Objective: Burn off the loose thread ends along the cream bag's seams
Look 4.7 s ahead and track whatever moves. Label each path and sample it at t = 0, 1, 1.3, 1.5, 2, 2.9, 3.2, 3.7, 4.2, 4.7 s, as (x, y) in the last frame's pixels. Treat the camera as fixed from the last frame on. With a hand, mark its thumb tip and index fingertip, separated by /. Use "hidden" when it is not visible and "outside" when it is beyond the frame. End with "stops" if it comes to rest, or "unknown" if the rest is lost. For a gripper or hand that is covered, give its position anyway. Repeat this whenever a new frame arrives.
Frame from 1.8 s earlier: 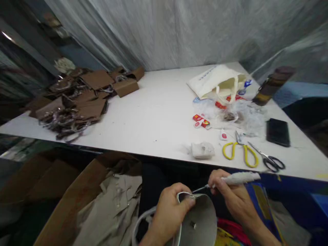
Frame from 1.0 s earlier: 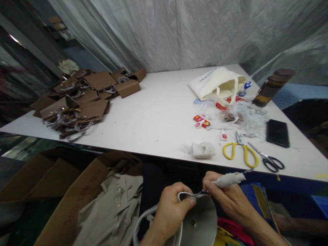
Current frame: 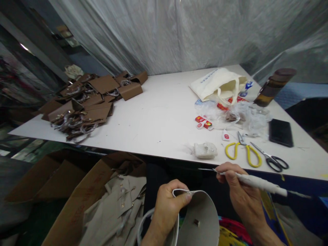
cream leather bag: (197, 220) (147, 205) (145, 206) (145, 207) (147, 213) outside outside (170, 233) (175, 224) (134, 211)
white wrapped soldering iron: (251, 181) (174, 224) (171, 222) (177, 212) (187, 207) (190, 229) (192, 229) (202, 202) (205, 198) (238, 185)
left hand: (191, 195)/(188, 197) (124, 189)/(121, 189) (121, 195)/(116, 194) (119, 199)/(118, 198) (113, 221)/(115, 216) outside/(54, 240) outside/(148, 200) (187, 216)/(190, 192) (191, 196)/(192, 191) (151, 166)/(148, 175)
right hand: (226, 170)/(218, 172) (173, 220)/(165, 217) (170, 219)/(161, 220) (170, 216)/(166, 211) (173, 210)/(179, 204) (172, 227)/(177, 226) (171, 225)/(177, 221) (184, 196)/(192, 193) (188, 189)/(195, 189) (220, 171)/(212, 168)

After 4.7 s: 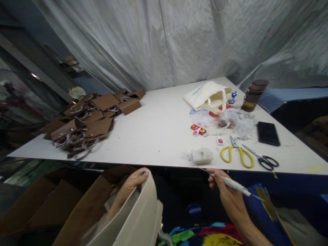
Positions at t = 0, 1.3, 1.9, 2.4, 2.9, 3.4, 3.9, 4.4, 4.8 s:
cream leather bag: (137, 217) (196, 203) (197, 214) (199, 217) (199, 212) (192, 202) (186, 201) (186, 204) (186, 206)
white wrapped soldering iron: (232, 184) (217, 162) (228, 173) (227, 176) (229, 182) (229, 169) (217, 159) (218, 163) (215, 170)
left hand: (152, 172)/(149, 182) (195, 191)/(196, 192) (200, 196)/(200, 195) (200, 197)/(201, 197) (199, 195)/(199, 197) (191, 186)/(189, 188) (184, 184)/(182, 187) stops
right hand: (214, 173)/(208, 171) (205, 157)/(204, 159) (213, 172)/(213, 184) (211, 174)/(212, 188) (210, 180)/(212, 193) (213, 164)/(210, 171) (205, 155)/(204, 157) (204, 158)/(204, 160) (202, 168)/(202, 180)

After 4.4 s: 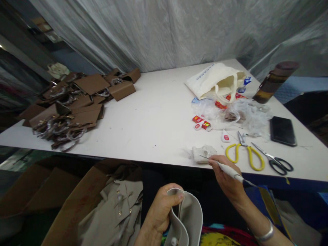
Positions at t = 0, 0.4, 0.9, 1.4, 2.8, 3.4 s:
cream leather bag: (186, 220) (186, 223) (187, 225) (186, 224) outside outside
white wrapped soldering iron: (228, 170) (225, 181) (221, 183) (222, 187) (219, 235) (225, 245)
left hand: (186, 196)/(182, 195) (187, 196)/(183, 196) (189, 198)/(184, 197) (187, 195)/(183, 194) (194, 217)/(189, 205) (176, 202)/(184, 199)
right hand: (210, 162)/(209, 163) (208, 177)/(206, 190) (203, 180)/(202, 193) (202, 186)/(203, 198) (191, 235)/(199, 220) (196, 232)/(205, 234)

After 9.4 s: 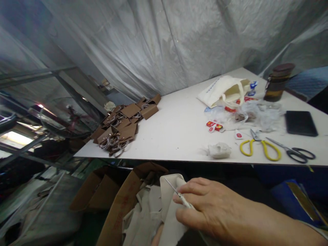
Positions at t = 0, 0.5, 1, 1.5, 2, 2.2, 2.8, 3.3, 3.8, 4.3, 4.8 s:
cream leather bag: (173, 212) (183, 209) (188, 207) (192, 208) (199, 204) (181, 196) (207, 185) (213, 177) (215, 177) (216, 178) (218, 181)
white wrapped soldering iron: (186, 202) (205, 207) (208, 204) (209, 203) (222, 196) (241, 190) (257, 162) (239, 153) (235, 152) (247, 149) (241, 154)
right hand: (191, 218)/(183, 223) (194, 198)/(192, 198) (195, 189)/(191, 192) (195, 187)/(190, 187) (202, 178)/(199, 181) (220, 176)/(211, 167) (234, 153)/(233, 156) (223, 148)/(222, 150) (221, 148)/(220, 150) (229, 147)/(226, 151) (228, 154)/(227, 164)

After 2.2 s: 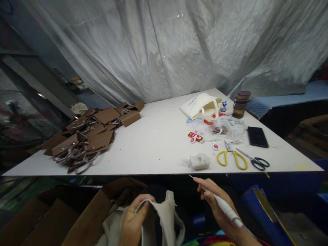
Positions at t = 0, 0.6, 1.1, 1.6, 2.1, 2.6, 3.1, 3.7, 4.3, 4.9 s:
cream leather bag: (163, 222) (190, 202) (196, 192) (198, 191) (199, 193) (200, 196) (200, 195) (195, 193) (190, 189) (191, 190)
white wrapped soldering iron: (223, 206) (233, 173) (218, 164) (215, 164) (225, 160) (220, 166) (225, 173) (221, 163) (213, 162) (216, 158)
left hand: (151, 199)/(152, 202) (192, 180)/(192, 184) (192, 183)/(193, 187) (195, 183)/(196, 184) (197, 182)/(198, 184) (200, 185)/(201, 187) (198, 184)/(199, 186) (195, 183)/(194, 185) (188, 174)/(186, 181) (190, 174)/(188, 180)
right hand: (204, 191)/(195, 182) (214, 165)/(213, 168) (205, 160)/(203, 162) (202, 160)/(201, 162) (209, 158)/(207, 162) (209, 166)/(208, 176) (211, 172)/(209, 182) (208, 161)/(207, 171) (201, 159)/(201, 162) (206, 160)/(204, 167)

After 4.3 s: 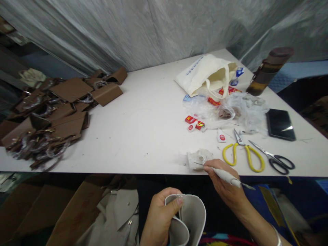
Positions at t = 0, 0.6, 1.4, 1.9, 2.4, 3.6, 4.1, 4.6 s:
cream leather bag: (188, 221) (189, 227) (192, 230) (200, 239) outside outside outside outside
white wrapped soldering iron: (224, 176) (234, 176) (218, 177) (235, 190) (248, 197) outside outside outside
left hand: (185, 196)/(181, 199) (188, 200)/(184, 200) (190, 201)/(187, 201) (197, 208)/(193, 208) (204, 215)/(199, 213) outside outside/(207, 245) outside
right hand: (205, 168)/(204, 171) (215, 176)/(210, 186) (202, 179)/(203, 195) (213, 190)/(211, 204) (224, 195)/(219, 211) outside outside outside

